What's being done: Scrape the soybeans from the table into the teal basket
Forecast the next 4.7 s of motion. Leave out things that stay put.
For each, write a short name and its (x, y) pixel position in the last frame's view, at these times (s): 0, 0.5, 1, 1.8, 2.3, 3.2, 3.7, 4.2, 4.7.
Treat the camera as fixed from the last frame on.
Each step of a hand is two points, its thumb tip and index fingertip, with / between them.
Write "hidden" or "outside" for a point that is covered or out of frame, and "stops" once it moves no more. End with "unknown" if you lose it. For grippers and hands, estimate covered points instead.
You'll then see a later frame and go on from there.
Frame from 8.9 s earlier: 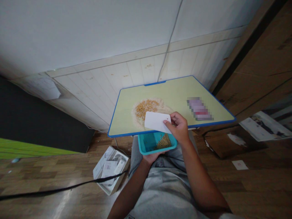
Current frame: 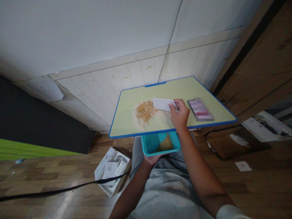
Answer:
white plastic card: (164, 105) (162, 106) (160, 109) (160, 112) (162, 112) (161, 114) (162, 115) (161, 116) (163, 117)
right hand: (169, 104)/(171, 105) (168, 105)/(169, 106) (166, 108)/(168, 108) (166, 110)/(167, 110) (168, 111)/(170, 111) (167, 112)/(170, 113) (168, 113)/(170, 113) (167, 114)/(170, 114) (169, 114)/(172, 115)

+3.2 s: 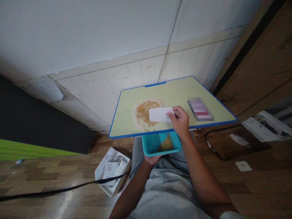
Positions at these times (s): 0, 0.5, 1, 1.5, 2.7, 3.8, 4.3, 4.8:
white plastic card: (162, 114) (162, 116) (162, 117) (163, 118) (162, 121) (167, 120) (165, 121) (169, 117)
right hand: (167, 113)/(170, 113) (168, 114)/(170, 113) (168, 114)/(170, 115) (169, 115)/(172, 116) (166, 117)/(171, 117) (172, 116)/(177, 117) (170, 117)/(175, 118) (174, 114)/(179, 116)

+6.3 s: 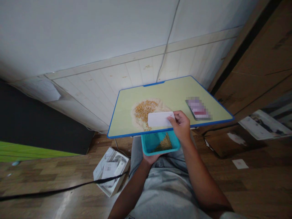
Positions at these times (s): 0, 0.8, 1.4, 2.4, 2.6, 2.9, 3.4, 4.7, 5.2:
white plastic card: (161, 119) (160, 122) (157, 121) (158, 122) (162, 119) (167, 115) (170, 111) (167, 116) (162, 119)
right hand: (166, 117)/(171, 117) (165, 118)/(170, 119) (162, 119)/(166, 120) (163, 119)/(168, 121) (168, 117)/(172, 118) (173, 114)/(176, 115) (177, 112)/(181, 114) (173, 115)/(176, 116) (169, 117)/(172, 118)

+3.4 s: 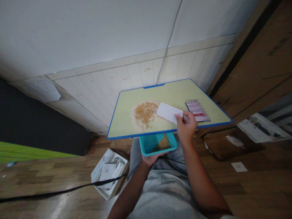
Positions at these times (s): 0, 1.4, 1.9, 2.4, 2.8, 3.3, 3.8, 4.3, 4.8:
white plastic card: (170, 113) (166, 118) (162, 120) (161, 123) (158, 121) (156, 124) (159, 123) (165, 116) (168, 113)
right hand: (176, 114)/(180, 116) (172, 117)/(176, 118) (168, 119)/(172, 119) (167, 120)/(171, 121) (164, 119)/(169, 121) (162, 120)/(166, 122) (164, 120)/(168, 121) (171, 116)/(174, 117) (174, 114)/(177, 116)

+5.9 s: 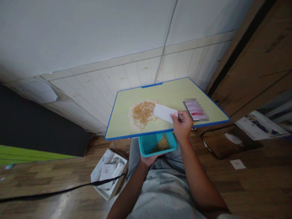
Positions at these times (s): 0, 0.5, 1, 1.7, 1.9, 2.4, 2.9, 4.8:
white plastic card: (166, 114) (162, 117) (158, 119) (156, 123) (156, 124) (153, 124) (154, 124) (170, 104)
right hand: (171, 114)/(174, 116) (167, 116)/(171, 118) (163, 118)/(168, 120) (162, 121)/(167, 122) (162, 121)/(167, 122) (159, 121)/(164, 122) (160, 121)/(166, 122) (176, 103)/(179, 106)

